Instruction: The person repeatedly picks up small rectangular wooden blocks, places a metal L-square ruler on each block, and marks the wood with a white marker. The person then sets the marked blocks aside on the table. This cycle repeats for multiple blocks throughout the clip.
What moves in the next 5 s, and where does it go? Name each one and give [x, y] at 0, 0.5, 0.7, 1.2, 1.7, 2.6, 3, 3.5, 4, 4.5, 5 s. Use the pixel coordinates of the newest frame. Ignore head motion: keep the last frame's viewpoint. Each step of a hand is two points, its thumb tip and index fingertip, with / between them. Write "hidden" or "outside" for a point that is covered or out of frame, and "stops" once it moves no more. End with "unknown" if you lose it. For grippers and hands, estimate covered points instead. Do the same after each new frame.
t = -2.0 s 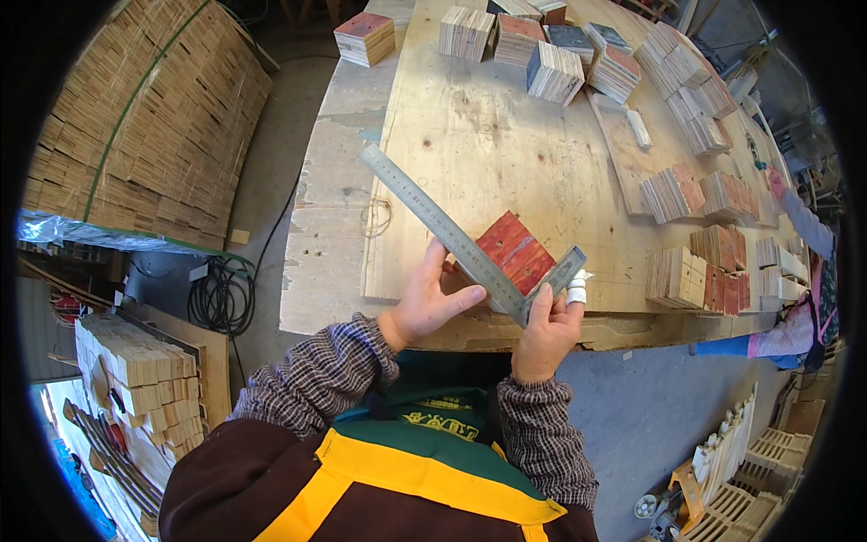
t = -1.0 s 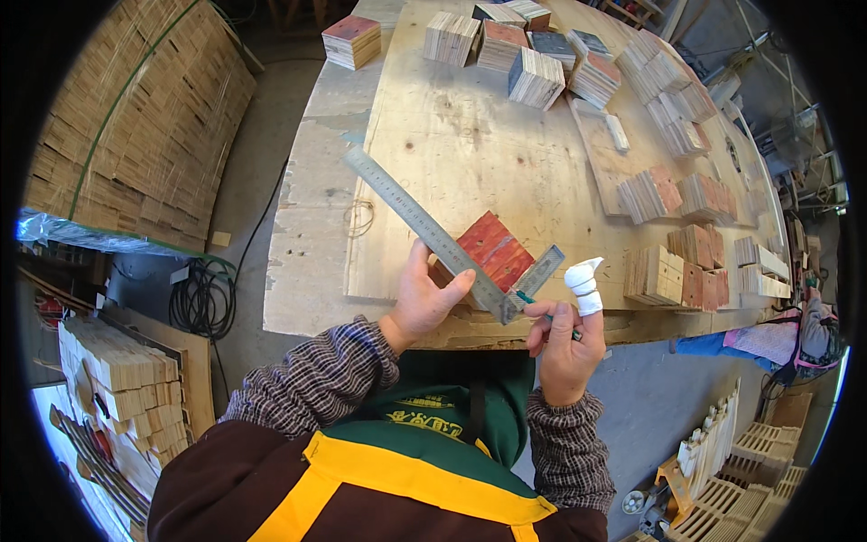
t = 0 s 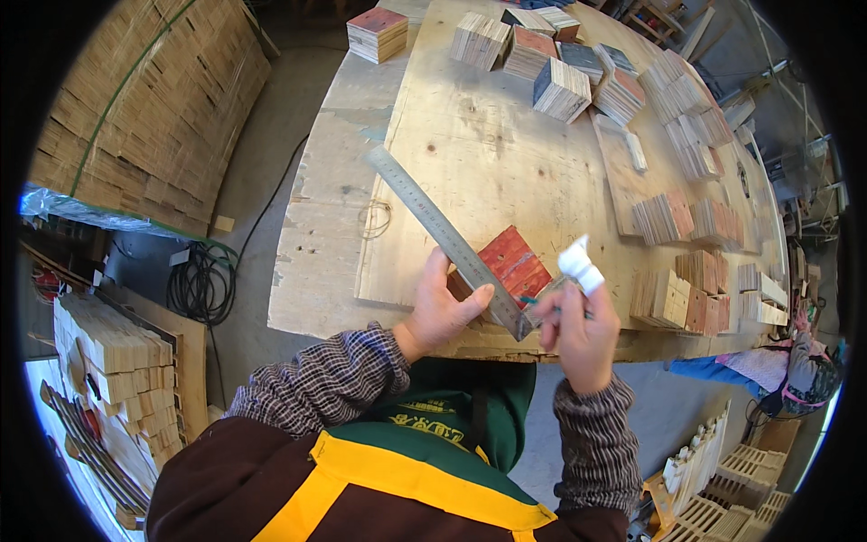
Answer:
metal L-square ruler: [469, 264] [467, 262] [465, 261] [468, 265] [466, 263] [467, 255] [586, 250] [498, 215] [500, 231] [509, 257] [509, 257]
green marking pencil: [550, 308] [529, 283] [541, 297] [547, 311] [548, 312] hidden hidden hidden hidden [548, 390] [562, 397]
red-topped plywood block with a pale streak: [507, 270] [502, 267] [504, 269] [504, 270] [504, 269] [501, 257] [487, 260] [493, 306] [502, 327] [514, 342] [518, 320]
left hand: [489, 289]/[471, 248] [488, 290]/[470, 250] [488, 291]/[471, 250] [488, 290]/[472, 251] [487, 290]/[470, 251] [488, 294]/[459, 236] [492, 316]/[453, 234] [454, 368]/[476, 260] [456, 384]/[499, 289] [471, 392]/[516, 306] [495, 382]/[511, 285]
right hand: [568, 282]/[559, 260] [552, 260]/[541, 240] [560, 267]/[548, 248] [571, 281]/[558, 265] [572, 281]/[557, 269] [556, 289]/[574, 279] [626, 324]/[638, 318] [546, 319]/[567, 314] [553, 331]/[577, 321] [570, 374]/[566, 351] [545, 392]/[577, 361]

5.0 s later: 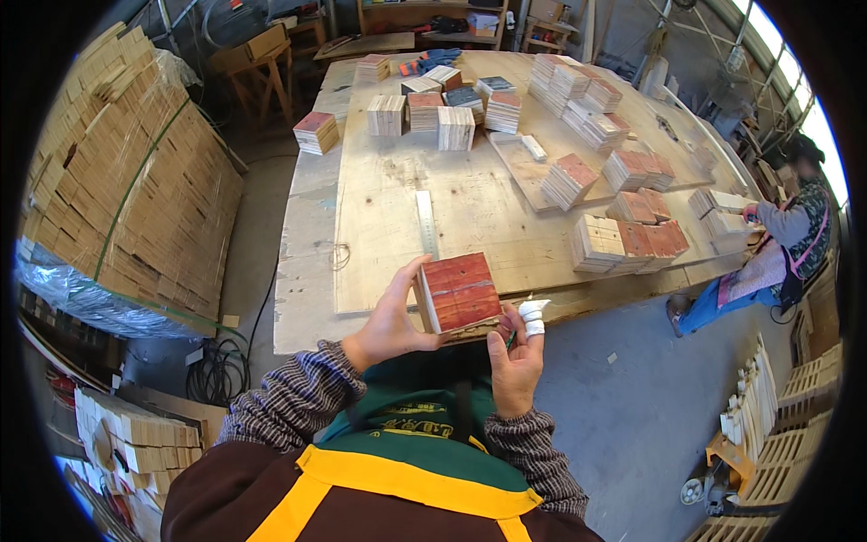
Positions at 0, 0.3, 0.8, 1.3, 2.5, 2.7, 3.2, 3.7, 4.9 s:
green marking pencil: [512, 336] [509, 336] hidden hidden hidden hidden hidden hidden [539, 265]
red-topped plywood block with a pale streak: [458, 294] [457, 296] [460, 298] [486, 297] [667, 201] stops
plywood block with a chipped reddish face: [455, 129] [455, 129] [455, 129] [455, 129] [455, 129] [455, 129] [455, 129] [455, 129] [436, 147]
left hand: [446, 338]/[426, 255] [447, 338]/[426, 256] [454, 339]/[432, 263] [476, 340]/[453, 262] [422, 318]/[412, 277] [428, 310]/[413, 270] [327, 177]/[301, 160] [409, 121]/[373, 101] [407, 129]/[397, 129]
right hand: [490, 332]/[515, 305] [489, 332]/[513, 305] [461, 339]/[514, 303] [480, 324]/[538, 294] [649, 216]/[675, 207] [537, 277]/[550, 255] [530, 296]/[539, 281] [521, 299]/[530, 279] [516, 289]/[525, 279]

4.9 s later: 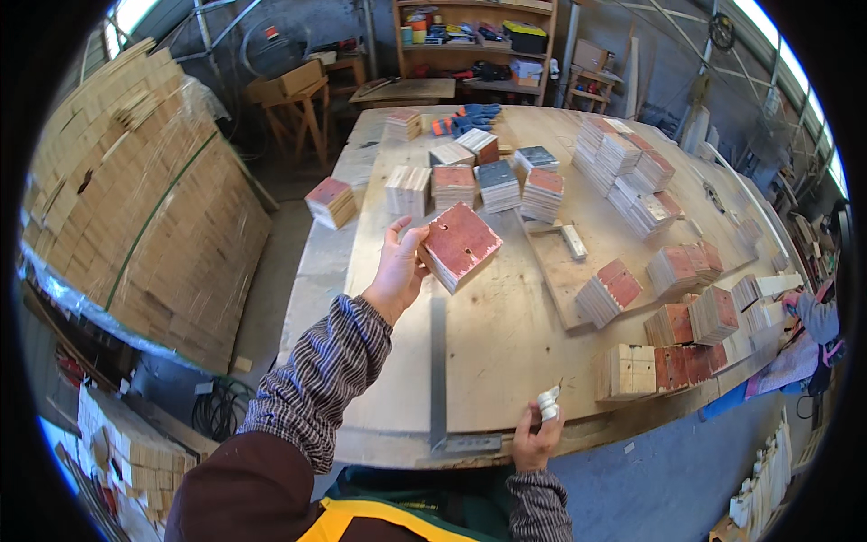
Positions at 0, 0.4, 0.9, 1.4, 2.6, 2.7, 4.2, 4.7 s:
metal L-square ruler: [439, 390] [439, 390] [439, 390] [439, 390] [439, 390] [439, 390] [439, 390] [440, 352]
green marking pencil: [558, 388] [518, 407] [554, 387] [559, 394] hidden hidden [519, 423] [508, 415]
plywood block with a chipped reddish face: [458, 247] [408, 323] [396, 294] [424, 233] stops
plywood block with dark red and grey faces: [497, 186] [497, 186] [497, 186] [497, 186] [399, 334] [396, 346] [401, 396] [413, 395]
left hand: [422, 227]/[415, 219] [357, 305]/[372, 299] [362, 277]/[359, 276] [407, 224]/[400, 212] [322, 343]/[388, 312] [322, 350]/[390, 321] [388, 428]/[361, 368] [401, 434]/[364, 360]
right hand: [529, 412]/[540, 403] [493, 430]/[503, 415] [525, 414]/[535, 401] [525, 421]/[535, 410] [517, 411]/[527, 398] [506, 415]/[521, 398] [481, 443]/[498, 424] [487, 446]/[487, 425]

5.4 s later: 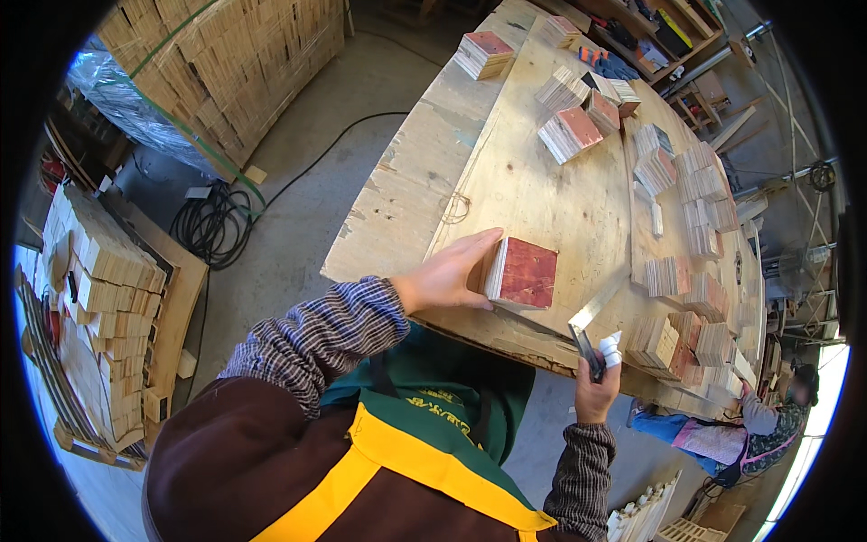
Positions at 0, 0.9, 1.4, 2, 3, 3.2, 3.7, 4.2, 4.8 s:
metal L-square ruler: [591, 312] [513, 246] [505, 258] [505, 262] [504, 262] [505, 261] [504, 261] [503, 266] [504, 271]
green marking pencil: hidden [570, 302] hidden hidden hidden hidden hidden hidden [570, 339]
left hand: [486, 303]/[500, 229] [517, 263]/[519, 238] [517, 291]/[507, 254] [512, 303]/[503, 261] [513, 304]/[504, 266] [513, 305]/[505, 267] [513, 304]/[505, 266] [522, 290]/[504, 259] [523, 294]/[505, 262]
right hand: [581, 359]/[603, 341] [542, 328]/[548, 310] [539, 329]/[549, 319] [553, 312]/[563, 305] [552, 312]/[561, 306] [551, 312]/[562, 306] [551, 312]/[562, 306] [556, 321]/[571, 315] [584, 340]/[582, 325]

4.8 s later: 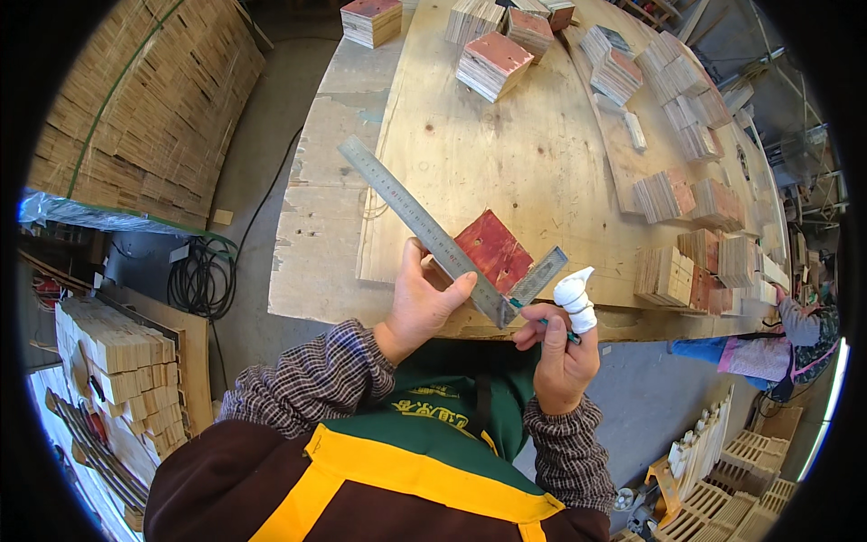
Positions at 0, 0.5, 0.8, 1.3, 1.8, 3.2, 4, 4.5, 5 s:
metal L-square ruler: [448, 252] [442, 246] [444, 246] [443, 245] [443, 246] [447, 243] [581, 242] [481, 245] [467, 243]
green marking pencil: [539, 320] [522, 291] [517, 275] [514, 266] [504, 259] hidden hidden hidden hidden
left hand: [474, 275]/[447, 241] [474, 275]/[448, 243] [477, 279]/[449, 241] [478, 278]/[449, 243] [476, 279]/[448, 244] [462, 274]/[444, 227] [484, 288]/[453, 204] [470, 292]/[450, 236] [457, 282]/[449, 244]
right hand: [556, 318]/[552, 297] [533, 283]/[529, 266] [525, 266]/[521, 245] [527, 254]/[519, 234] [514, 248]/[508, 229] [563, 302]/[585, 289] [606, 331]/[608, 320] [552, 293]/[560, 276] [542, 287]/[549, 275]

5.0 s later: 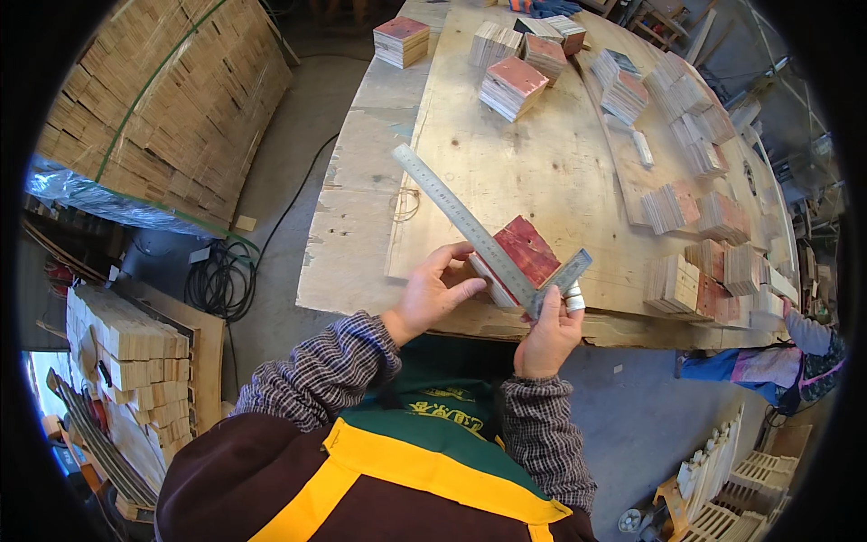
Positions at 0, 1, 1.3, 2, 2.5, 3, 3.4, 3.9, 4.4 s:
left hand: [477, 284]/[471, 249] [495, 282]/[479, 247] [494, 280]/[480, 245] [497, 282]/[480, 245] [495, 282]/[480, 245] [495, 285]/[479, 250] [499, 293]/[479, 246] [494, 279]/[481, 242] [495, 281]/[483, 242]

